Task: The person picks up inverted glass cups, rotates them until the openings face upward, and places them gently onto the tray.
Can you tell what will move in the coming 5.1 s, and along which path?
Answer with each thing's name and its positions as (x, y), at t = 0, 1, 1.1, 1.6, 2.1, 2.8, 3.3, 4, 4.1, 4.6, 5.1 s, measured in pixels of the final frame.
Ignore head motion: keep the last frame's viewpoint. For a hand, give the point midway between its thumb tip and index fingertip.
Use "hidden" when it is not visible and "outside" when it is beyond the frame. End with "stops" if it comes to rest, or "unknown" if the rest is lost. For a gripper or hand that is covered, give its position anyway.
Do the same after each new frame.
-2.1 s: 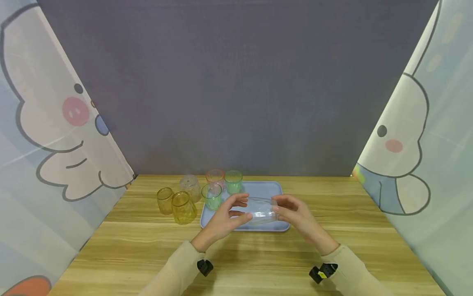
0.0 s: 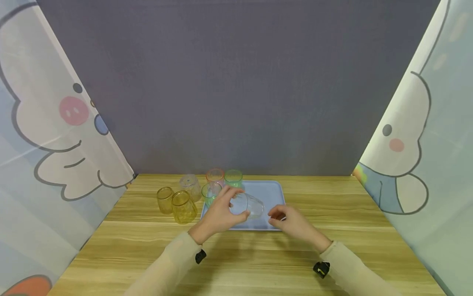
clear glass cup: (248, 206) (239, 198) (239, 198) (236, 196) stops
left hand: (247, 205) (243, 197) (243, 197) (242, 195) (242, 194) (241, 194) (240, 196) (239, 196) (239, 195) stops
right hand: (269, 222) (274, 233) (274, 233) stops

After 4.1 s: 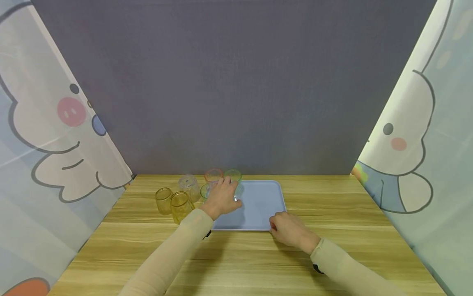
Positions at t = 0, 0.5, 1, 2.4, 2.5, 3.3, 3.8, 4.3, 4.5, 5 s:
left hand: (238, 196) (238, 194) (239, 192) (238, 193) (238, 193) (232, 199) (224, 199) (216, 200) (212, 197) (198, 201)

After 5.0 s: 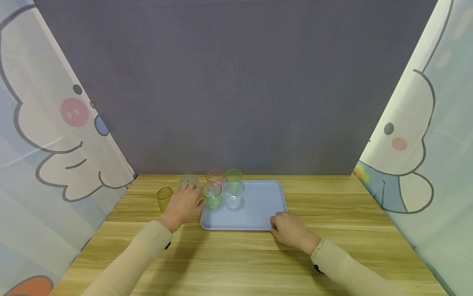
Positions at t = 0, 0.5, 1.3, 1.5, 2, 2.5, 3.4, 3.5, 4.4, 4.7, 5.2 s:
tall yellow glass cup: (183, 206) (183, 206) (183, 206) (183, 206) (185, 207) (184, 208) (186, 208) (187, 209) (198, 208) (202, 207) (209, 205)
left hand: (199, 200) (192, 199) (186, 198) (186, 198) (187, 199) (186, 201) (186, 205) (186, 206) (194, 207) (198, 207) (202, 203)

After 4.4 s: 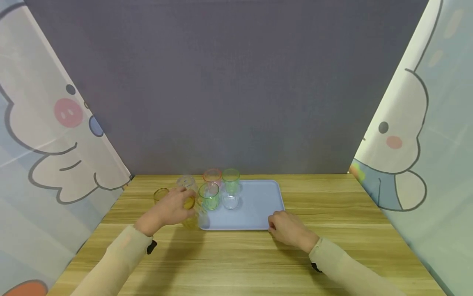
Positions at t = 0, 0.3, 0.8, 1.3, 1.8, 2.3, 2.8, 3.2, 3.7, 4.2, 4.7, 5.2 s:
tall yellow glass cup: (193, 211) (197, 211) (204, 208) (211, 206) (215, 204) (218, 204) (221, 202) (225, 202) (229, 203) (231, 202) stops
left hand: (191, 208) (195, 208) (199, 204) (202, 200) (203, 197) (207, 198) (209, 196) (212, 196) (215, 197) (218, 196) stops
right hand: (273, 236) (272, 235) (272, 235) (272, 235) (272, 235) (272, 235) (272, 235) (272, 233) (270, 226) (264, 212) (261, 203) (258, 203)

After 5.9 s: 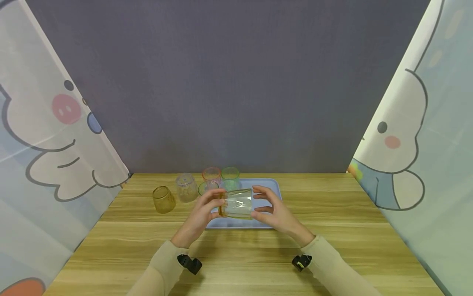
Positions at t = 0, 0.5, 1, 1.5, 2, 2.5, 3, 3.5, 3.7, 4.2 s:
tall yellow glass cup: (236, 204) (238, 204) (240, 204) (240, 203) (240, 202) (242, 201) (246, 197) (249, 193) (250, 193) (254, 189)
left hand: (222, 198) (224, 198) (226, 197) (227, 197) (227, 196) (224, 196) (220, 197) (210, 192) (207, 190) (201, 187)
right hand: (252, 203) (250, 202) (251, 203) (252, 201) (252, 201) (254, 199) (256, 195) (258, 191) stops

